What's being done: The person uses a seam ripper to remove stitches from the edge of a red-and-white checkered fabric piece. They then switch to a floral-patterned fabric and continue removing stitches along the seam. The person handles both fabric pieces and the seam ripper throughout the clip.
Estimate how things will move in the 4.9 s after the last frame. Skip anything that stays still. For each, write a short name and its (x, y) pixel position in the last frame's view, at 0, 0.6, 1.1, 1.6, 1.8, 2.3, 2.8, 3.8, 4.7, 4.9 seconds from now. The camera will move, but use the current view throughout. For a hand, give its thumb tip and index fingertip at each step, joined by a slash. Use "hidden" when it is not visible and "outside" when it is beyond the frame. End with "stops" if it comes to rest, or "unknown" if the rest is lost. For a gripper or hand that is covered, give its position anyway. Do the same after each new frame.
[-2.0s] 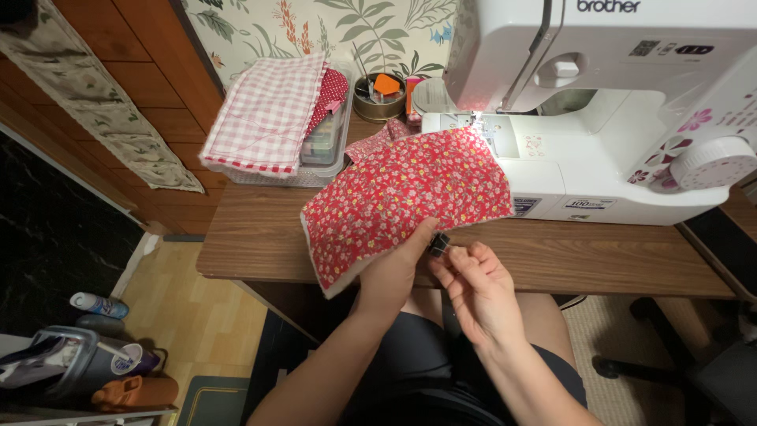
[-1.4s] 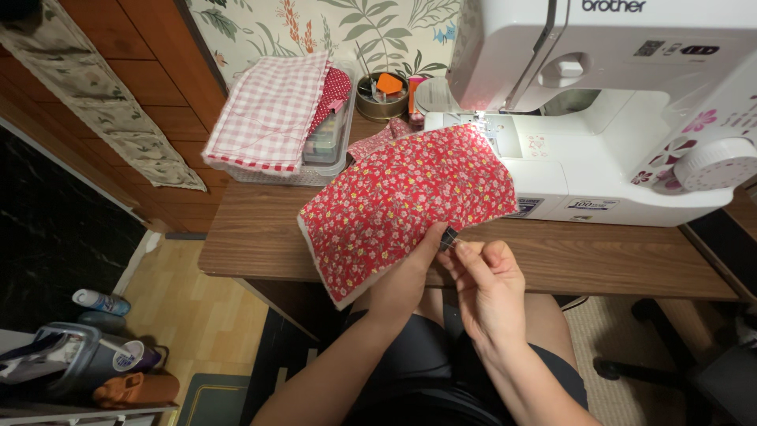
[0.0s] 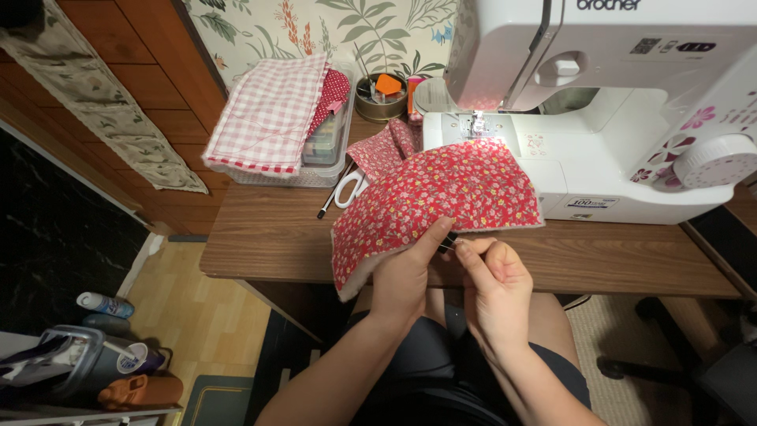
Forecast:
red floral fabric with white backing: (431, 201) (419, 208) (424, 206) (418, 206) (419, 206) (417, 207) (427, 206) (430, 209) (447, 212) (444, 211)
left hand: (441, 225)/(446, 220) (441, 233)/(457, 243) (435, 232)/(448, 246) (421, 233)/(424, 222) (421, 230)/(421, 220) (433, 233)/(441, 244) (424, 229)/(431, 219) (427, 240)/(433, 229) (448, 229)/(440, 214) (448, 228)/(439, 212)
right hand: (465, 250)/(492, 273) (479, 245)/(499, 272) (468, 249)/(446, 258) (465, 246)/(450, 264) (466, 247)/(448, 265) (467, 252)/(443, 265) (455, 259)/(444, 279) (474, 256)/(462, 278) (447, 266)/(441, 287) (448, 267)/(442, 285)

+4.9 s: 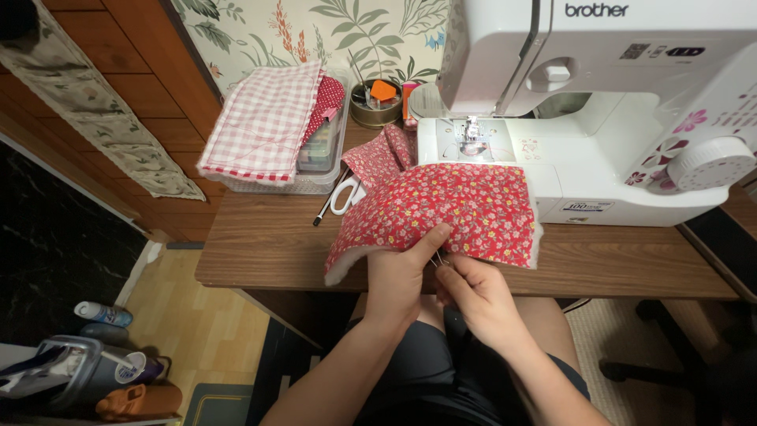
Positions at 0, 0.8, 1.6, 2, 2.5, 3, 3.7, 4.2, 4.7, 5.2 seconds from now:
red floral fabric with white backing: (438, 213) (436, 213) (433, 206) (438, 208) (445, 210) (435, 207) (428, 207) (425, 207) (464, 191) (456, 232)
black binder clip: (439, 257) (437, 259) (446, 245) (451, 243) (445, 251) (455, 243) (461, 235) (460, 232) (484, 215) (496, 247)
left hand: (441, 230)/(433, 214) (442, 230)/(433, 212) (429, 233)/(434, 222) (430, 235)/(438, 225) (437, 234)/(448, 239) (432, 237)/(440, 228) (431, 240)/(437, 234) (430, 243)/(439, 235) (446, 368)/(460, 325) (406, 239)/(411, 200)
right hand: (444, 269)/(438, 287) (443, 274)/(445, 289) (458, 259)/(454, 281) (461, 258)/(457, 279) (455, 267)/(455, 287) (464, 257)/(458, 277) (471, 248)/(459, 268) (471, 246)/(455, 262) (495, 229)/(489, 224) (518, 250)/(499, 238)

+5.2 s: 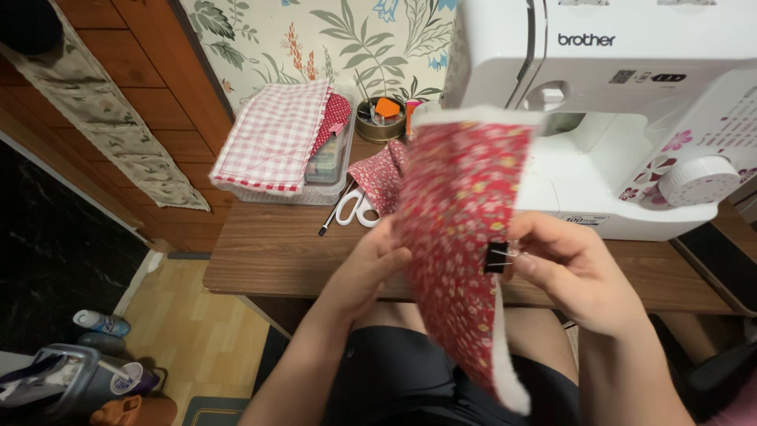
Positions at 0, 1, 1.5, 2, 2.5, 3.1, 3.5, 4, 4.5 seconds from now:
red floral fabric with white backing: (459, 243) (424, 232) (434, 308) (436, 311) (440, 308) (413, 293) (444, 293) (432, 302) (428, 299)
black binder clip: (497, 257) (486, 223) (450, 266) (444, 275) (443, 280) (453, 259) (437, 246) (450, 260) (455, 260)
left hand: (410, 248)/(416, 211) (347, 239)/(335, 206) (435, 284)/(433, 253) (437, 294)/(423, 275) (429, 291)/(423, 257) (387, 262)/(382, 239) (433, 262)/(435, 242) (439, 266)/(434, 249) (437, 262)/(443, 243)
right hand: (518, 260)/(499, 249) (506, 217)/(493, 205) (458, 278)/(454, 239) (463, 276)/(456, 255) (453, 272)/(453, 262) (467, 252)/(464, 243) (451, 256)/(454, 234) (481, 220)/(453, 243) (461, 250)/(447, 264)

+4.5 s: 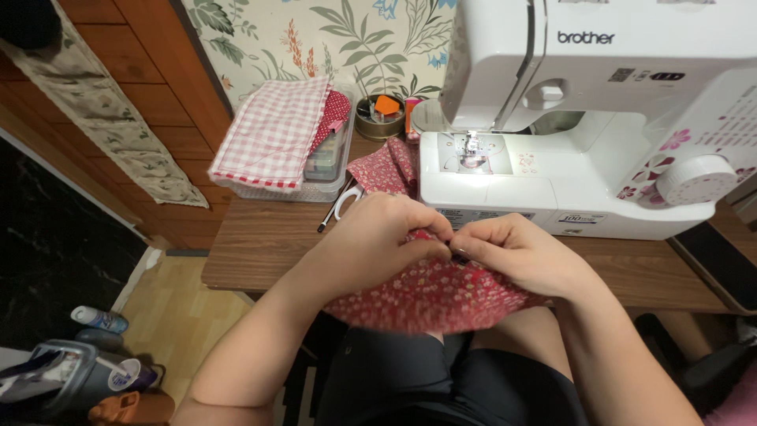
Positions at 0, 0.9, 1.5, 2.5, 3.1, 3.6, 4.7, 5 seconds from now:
red floral fabric with white backing: (432, 293) (430, 237) (438, 256) (475, 235) (466, 221) (449, 211) (362, 108) (338, 40)
black binder clip: (458, 256) (490, 242) hidden (535, 259) (504, 248) hidden (386, 45) outside
red-and-white checkered fabric: (271, 134) (271, 134) (271, 134) (271, 134) (271, 134) (271, 134) (289, 130) (250, 93)
left hand: (441, 256)/(446, 238) (417, 236)/(399, 195) (395, 237)/(416, 238) (396, 309)/(397, 299) (369, 287)/(378, 272) (361, 280)/(338, 262) (277, 127)/(248, 114) (224, 64)/(227, 65)
right hand: (464, 245)/(449, 260) (473, 247)/(469, 229) (485, 232)/(481, 218) (566, 181)/(561, 162) (549, 185)/(538, 168) (541, 171)/(531, 152) (373, 73)/(387, 20) (378, 6)/outside

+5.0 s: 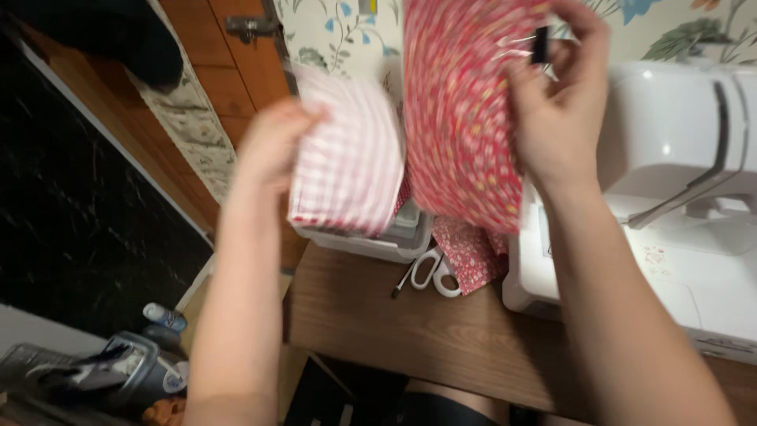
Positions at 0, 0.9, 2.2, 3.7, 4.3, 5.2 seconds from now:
red floral fabric with white backing: (464, 112) (437, 180) stops
red-and-white checkered fabric: (348, 154) (445, 252) (408, 238) (240, 233) (341, 276) (343, 274)
left hand: (324, 116)/(325, 115) (378, 221)/(421, 202) (392, 292)/(392, 237) (202, 280)/(195, 234) (306, 304)/(308, 262) (311, 306)/(324, 265)
right hand: (514, 72)/(556, 19) (484, 279)/(486, 260) (589, 346)/(591, 340) (486, 281)/(476, 250) outside (461, 420)/(459, 408)

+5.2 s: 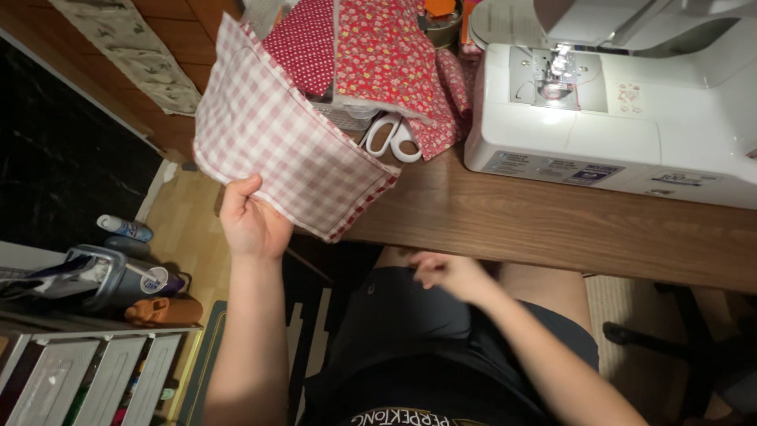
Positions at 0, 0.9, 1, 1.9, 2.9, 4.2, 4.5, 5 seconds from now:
red-and-white checkered fabric: (282, 142) (271, 162) (261, 165) (240, 174) (238, 171) (251, 152) (230, 144) (139, 33)
white seam ripper: hidden hidden hidden hidden hidden (301, 173) (292, 172) (398, 94)
left hand: (250, 179)/(262, 139) (239, 190)/(253, 144) (237, 193)/(256, 149) (238, 204)/(250, 177) (236, 203)/(252, 172) (186, 113)/(232, 107) (139, 115)/(190, 102) (88, 29)/(108, 3)
right hand: (422, 281)/(420, 272) (431, 167)/(428, 165) (411, 160)/(413, 161) (267, 80)/(294, 76) (290, 97)/(291, 93) (312, 191)/(323, 190) (310, 192)/(323, 192) (409, 106)/(400, 126)

